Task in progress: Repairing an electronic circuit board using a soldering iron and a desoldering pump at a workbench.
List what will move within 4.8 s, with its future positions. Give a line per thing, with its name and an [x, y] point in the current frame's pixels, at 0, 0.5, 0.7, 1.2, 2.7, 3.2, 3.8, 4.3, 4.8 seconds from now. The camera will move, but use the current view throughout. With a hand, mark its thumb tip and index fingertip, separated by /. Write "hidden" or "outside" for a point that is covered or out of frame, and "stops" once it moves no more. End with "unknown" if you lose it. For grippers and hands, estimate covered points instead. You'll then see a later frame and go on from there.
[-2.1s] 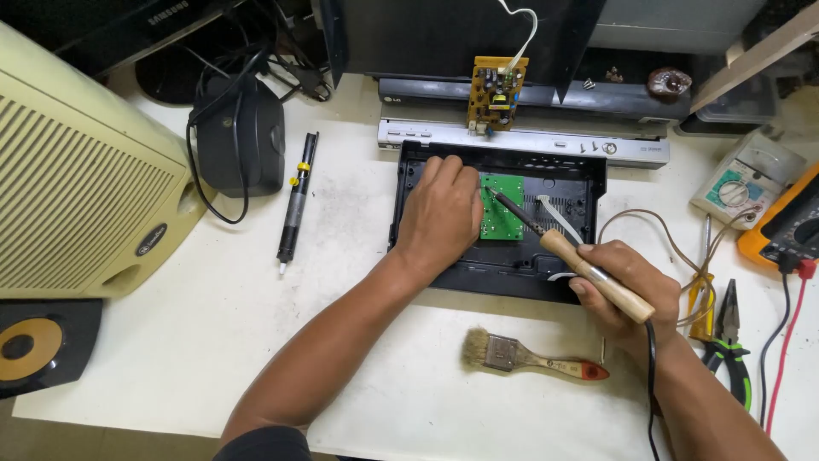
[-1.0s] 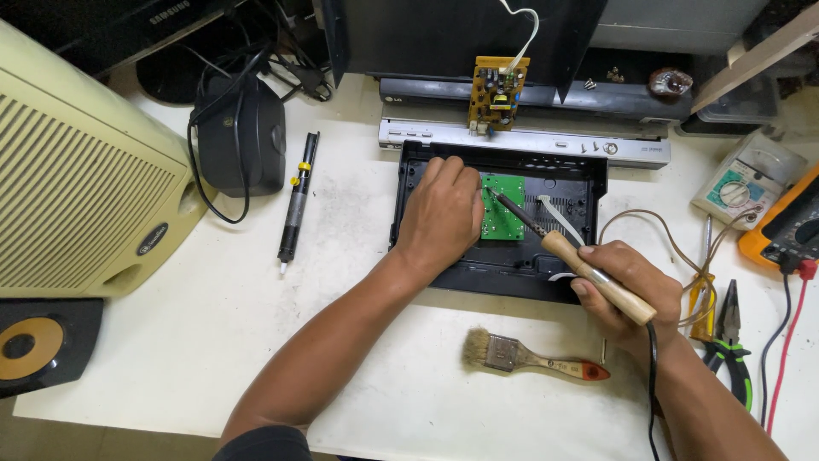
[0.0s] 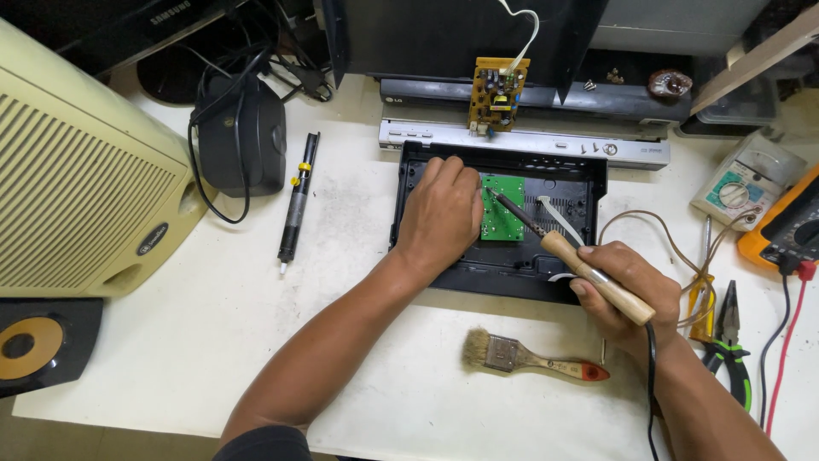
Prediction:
wooden-handled soldering iron: [563, 250] [563, 250] [563, 249] [567, 248] [596, 239] [661, 229] [646, 259] [621, 258] [581, 245]
blue and yellow solder wire spool: hidden hidden hidden hidden [470, 200] [513, 275] [519, 321] [503, 309] hidden
left hand: [473, 188]/[474, 187] [475, 189]/[475, 187] [472, 190]/[472, 190] [474, 181]/[472, 181] [470, 168]/[475, 173] [538, 229]/[543, 237] [575, 303]/[562, 305] [555, 290]/[539, 294] [467, 173]/[459, 181]
right hand: [579, 281]/[584, 252] [579, 282]/[584, 253] [577, 282]/[584, 252] [584, 281]/[590, 252] [604, 283]/[621, 249] [607, 286]/[634, 284] [573, 313]/[607, 329] [576, 315]/[595, 320] [575, 303]/[596, 270]

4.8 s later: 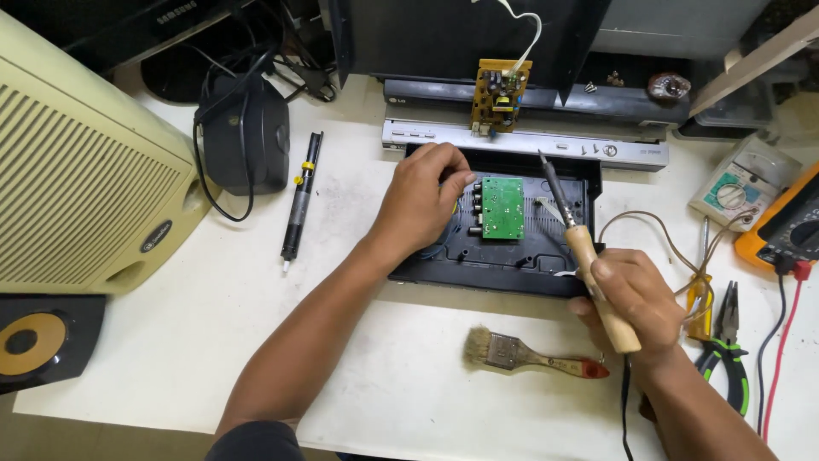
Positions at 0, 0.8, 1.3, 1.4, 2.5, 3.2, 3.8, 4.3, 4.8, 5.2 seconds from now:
wooden-handled soldering iron: [582, 243] [559, 255] [554, 253] stops
left hand: [469, 172]/[462, 181] [473, 188]/[477, 176] stops
right hand: [576, 301]/[597, 269] [574, 289]/[581, 267] [566, 286]/[575, 263] [566, 287]/[576, 263] [557, 285]/[560, 265] stops

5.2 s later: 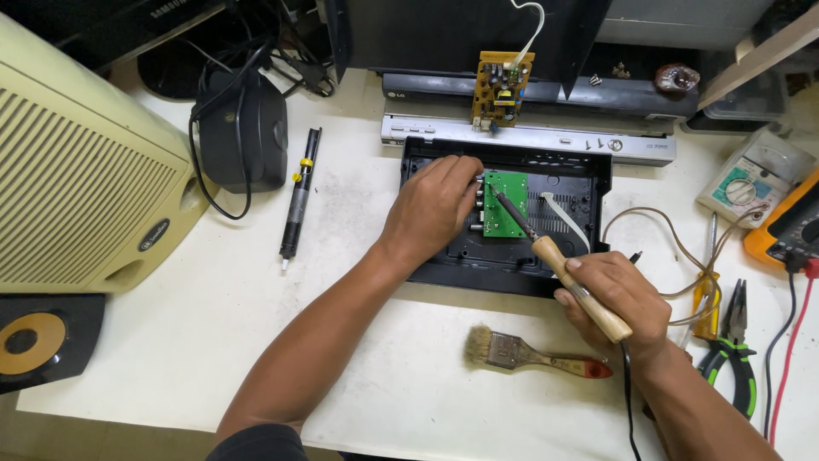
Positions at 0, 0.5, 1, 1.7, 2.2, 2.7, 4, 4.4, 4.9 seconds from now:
wooden-handled soldering iron: [552, 256] [552, 255] [553, 255] [553, 254] [553, 254] [554, 254] [557, 252] [555, 253] [568, 251]
right hand: [560, 286]/[568, 265] [560, 287]/[568, 264] [563, 286]/[570, 263] [561, 285]/[570, 264] [561, 286]/[571, 263] [563, 285]/[572, 262] [565, 284]/[575, 261] [562, 283]/[573, 261] [582, 284]/[592, 261]

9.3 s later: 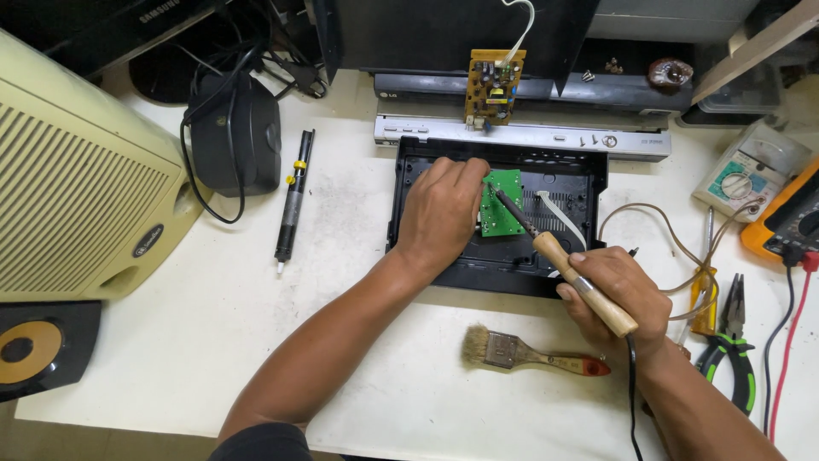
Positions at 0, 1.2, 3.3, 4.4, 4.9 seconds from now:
wooden-handled soldering iron: [554, 251] [554, 251] [570, 249] stops
right hand: [565, 284]/[576, 262] [565, 285]/[577, 262] [575, 282]/[591, 259] [575, 280]/[591, 257] [577, 277]/[592, 252]

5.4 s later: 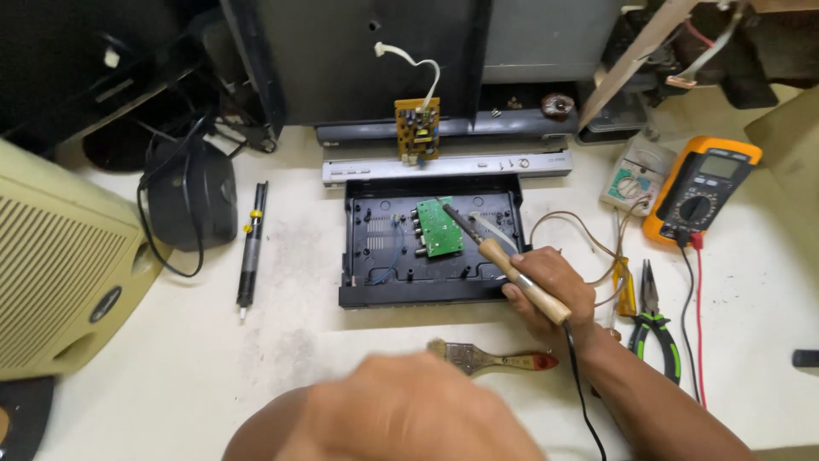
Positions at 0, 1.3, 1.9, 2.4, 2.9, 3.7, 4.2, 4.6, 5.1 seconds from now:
right hand: [512, 287]/[522, 263] [515, 278]/[521, 259] [508, 277]/[515, 257] [503, 274]/[508, 253] [509, 275]/[516, 253] [505, 276]/[511, 255] [503, 276]/[509, 254] [503, 277]/[505, 256] [497, 283]/[499, 261]

